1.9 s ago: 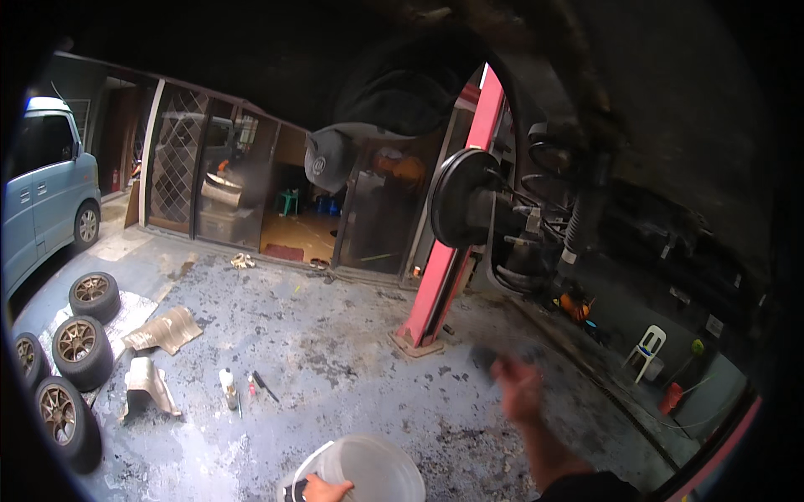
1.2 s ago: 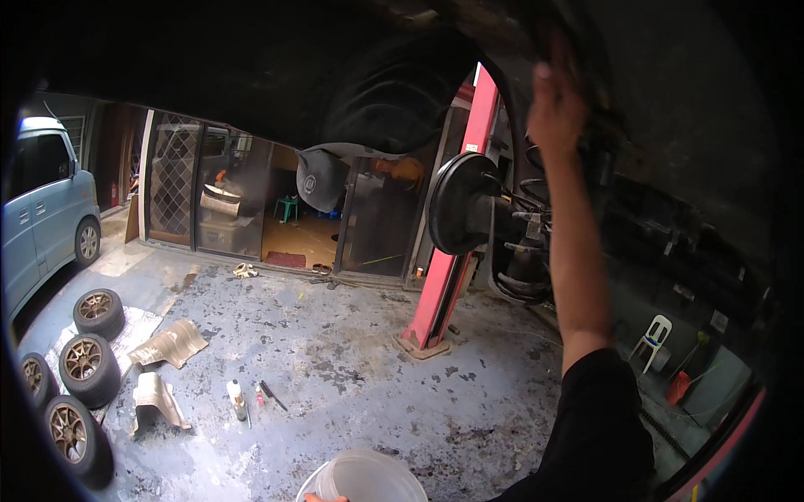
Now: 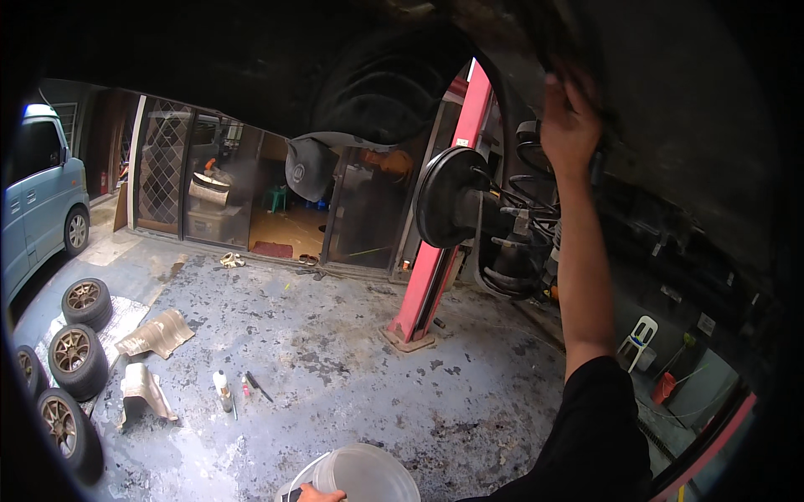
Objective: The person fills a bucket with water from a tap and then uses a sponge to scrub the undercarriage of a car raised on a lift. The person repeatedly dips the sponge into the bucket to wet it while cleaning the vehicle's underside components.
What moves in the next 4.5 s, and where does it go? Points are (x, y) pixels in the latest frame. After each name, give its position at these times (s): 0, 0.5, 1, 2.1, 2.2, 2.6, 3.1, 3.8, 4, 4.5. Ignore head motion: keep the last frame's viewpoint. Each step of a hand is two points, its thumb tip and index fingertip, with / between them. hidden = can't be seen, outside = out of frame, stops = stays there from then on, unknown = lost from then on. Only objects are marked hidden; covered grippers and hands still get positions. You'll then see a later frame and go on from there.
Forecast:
translucent white plastic bucket: (356, 479) (361, 490) (356, 491) (367, 479) (367, 479) (371, 469) (373, 470) (374, 466) (377, 463) (371, 458)
thin black scrubbing sponge: (565, 69) (561, 74) (588, 100) (581, 85) (563, 63) (551, 24) (570, 67) (571, 66) (569, 46) (553, 32)
left hand: (342, 496)/(323, 496) outside outside (351, 499)/(325, 494) (352, 500)/(325, 495) (350, 492)/(340, 501) (356, 490)/(346, 499) stops
right hand: (541, 79)/(556, 60) (553, 82)/(566, 64) (586, 96)/(593, 88) (564, 96)/(562, 66) (550, 90)/(546, 54) (539, 69)/(530, 30) (550, 73)/(552, 58) (543, 61)/(553, 68) (541, 62)/(546, 48) (544, 65)/(547, 29)

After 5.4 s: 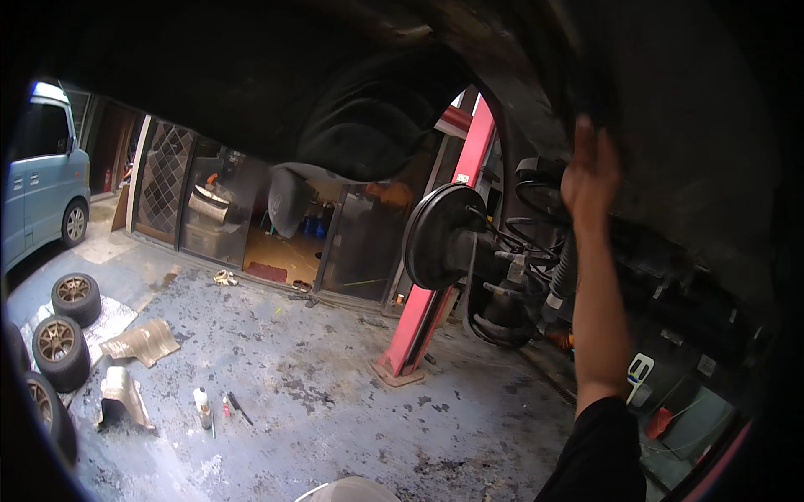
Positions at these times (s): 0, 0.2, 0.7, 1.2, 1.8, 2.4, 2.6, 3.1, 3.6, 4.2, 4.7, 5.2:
translucent white plastic bucket: (349, 492) (344, 496) (382, 501) (415, 501) outside outside outside outside outside outside outside outside
thin black scrubbing sponge: (590, 110) (484, 312) hidden hidden (492, 403) (578, 113) (557, 51) (585, 113) (561, 83) (565, 100) (578, 92) outside
right hand: (574, 140)/(571, 137) (462, 350)/(451, 344) outside outside (483, 433)/(486, 423) (566, 116)/(568, 91) (547, 95)/(548, 64) (565, 124)/(575, 125) (546, 103)/(547, 76) (555, 107)/(555, 114) (560, 136)/(560, 125) outside

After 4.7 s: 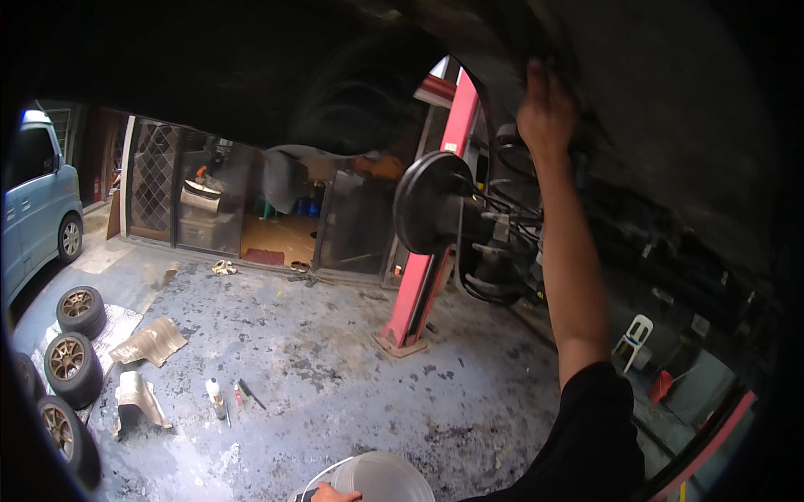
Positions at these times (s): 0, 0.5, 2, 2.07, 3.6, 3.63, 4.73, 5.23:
translucent white plastic bucket: (373, 482) (370, 476) (358, 490) (348, 490) (352, 499) (355, 491) (368, 480) (374, 468)
thin black scrubbing sponge: (543, 58) (376, 494) hidden (353, 476) outside (351, 492) (538, 24) (549, 43)
left hand: (359, 493)/outside (362, 500)/(337, 497) (347, 487)/(312, 475) (338, 487)/(305, 477) outside outside (350, 497)/(331, 501) (344, 480)/(331, 485)
right hand: (527, 99)/(526, 89) (377, 494)/(379, 492) (347, 471)/(347, 474) (349, 469)/(349, 472) (350, 495)/(357, 493) (350, 490)/(357, 488) (532, 36)/(540, 42) (539, 58)/(544, 43)

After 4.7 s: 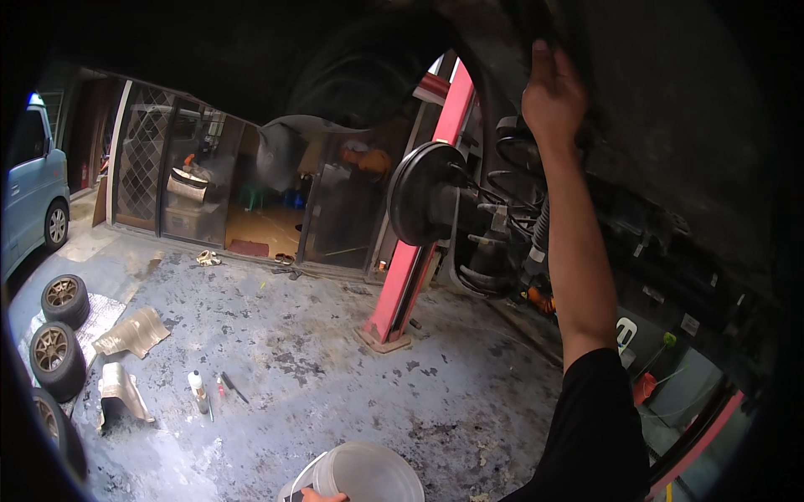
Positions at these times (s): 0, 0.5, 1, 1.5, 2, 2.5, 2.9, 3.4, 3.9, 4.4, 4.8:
translucent white plastic bucket: (359, 477) (365, 466) (363, 465) (366, 465) (366, 463) (364, 464) (369, 467) (365, 473) (370, 473) (409, 470) (382, 473)
thin black scrubbing sponge: (544, 38) (554, 57) (554, 58) (555, 60) (551, 68) (547, 70) (553, 51) (551, 45) hidden hidden hidden
left hand: (341, 494)/(322, 497) (335, 477)/(322, 481) (341, 481)/(330, 485) (342, 480)/(334, 492) (345, 479)/(335, 491) (341, 478)/(331, 486) (346, 480)/(339, 487) (341, 483)/(329, 488) (356, 496)/(330, 484) (385, 496)/(353, 478) (365, 489)/(346, 491)
right hand: (538, 49)/(545, 55) (544, 71)/(549, 56) (545, 71)/(545, 61) (545, 72)/(552, 61) (542, 75)/(547, 64) (541, 77)/(547, 61) (546, 69)/(551, 58) (545, 55)/(546, 48) outside (379, 487)/(377, 486) (366, 490)/(367, 488)

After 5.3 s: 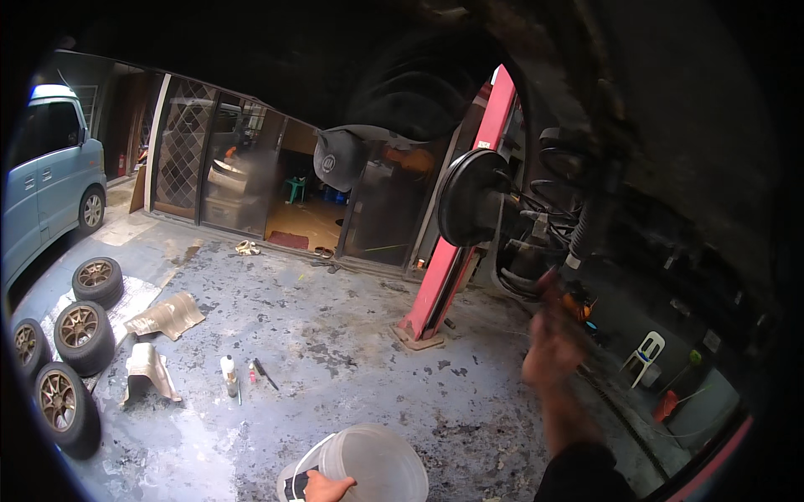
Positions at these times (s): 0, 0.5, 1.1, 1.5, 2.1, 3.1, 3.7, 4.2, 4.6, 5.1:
translucent white plastic bucket: (361, 469) (369, 470) (391, 468) (386, 465) (381, 462) (382, 460) (379, 459) (387, 469) (395, 480) (376, 483)
thin black scrubbing sponge: (555, 289) (601, 67) (583, 30) (609, 69) (601, 54) (587, 32) (586, 37) (415, 454) (423, 463) (405, 475)
left hand: (348, 481)/(337, 484) (353, 479)/(341, 483) (370, 476)/(355, 481) (374, 478)/(360, 487) (363, 474)/(349, 480) (363, 476)/(338, 467) (360, 478)/(339, 471) (364, 482)/(352, 486) (365, 487)/(352, 483) (338, 466)/(327, 464)
right hand: (536, 316)/(543, 287) (592, 86)/(598, 67) (575, 38)/(581, 29) (601, 73)/(604, 63) (590, 50)/(590, 39) (580, 35)/(585, 32) (582, 45)/(585, 44) (420, 452)/(418, 445) (428, 464)/(435, 455) (408, 477)/(411, 472)

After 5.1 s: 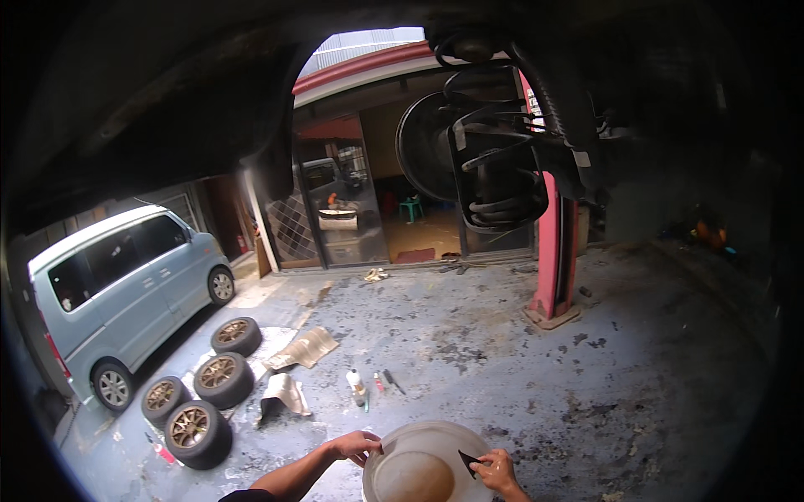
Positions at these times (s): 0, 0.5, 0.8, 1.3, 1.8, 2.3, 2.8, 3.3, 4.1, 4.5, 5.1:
translucent white plastic bucket: (427, 469) (456, 481) (454, 476) (424, 453) (436, 444) (415, 371) (456, 313) (438, 320) (416, 340) (445, 325) (426, 333)
thin black scrubbing sponge: (470, 463) (446, 469) (441, 462) (239, 241) outside (313, 12) (333, 7) (285, 23) (325, 10) (314, 14) (263, 23)
left hand: (382, 447)/(383, 447) (447, 471)/(448, 452) (436, 463)/(439, 455) (226, 255)/(225, 253) (345, 6)/outside (321, 44)/(326, 19) (346, 43)/(347, 6) (298, 54)/(285, 35) (347, 39)/(334, 2) (344, 41)/(340, 0) (277, 37)/(263, 7)
right hand: (470, 466)/(479, 460) (455, 470)/(456, 467) (446, 464)/(449, 460) (442, 443)/(430, 429) (431, 411)/(419, 401) (391, 284)/(395, 286) (444, 205)/(450, 195) (428, 207)/(435, 199) (419, 206)/(417, 189) (441, 201)/(443, 192) (424, 206)/(421, 191)

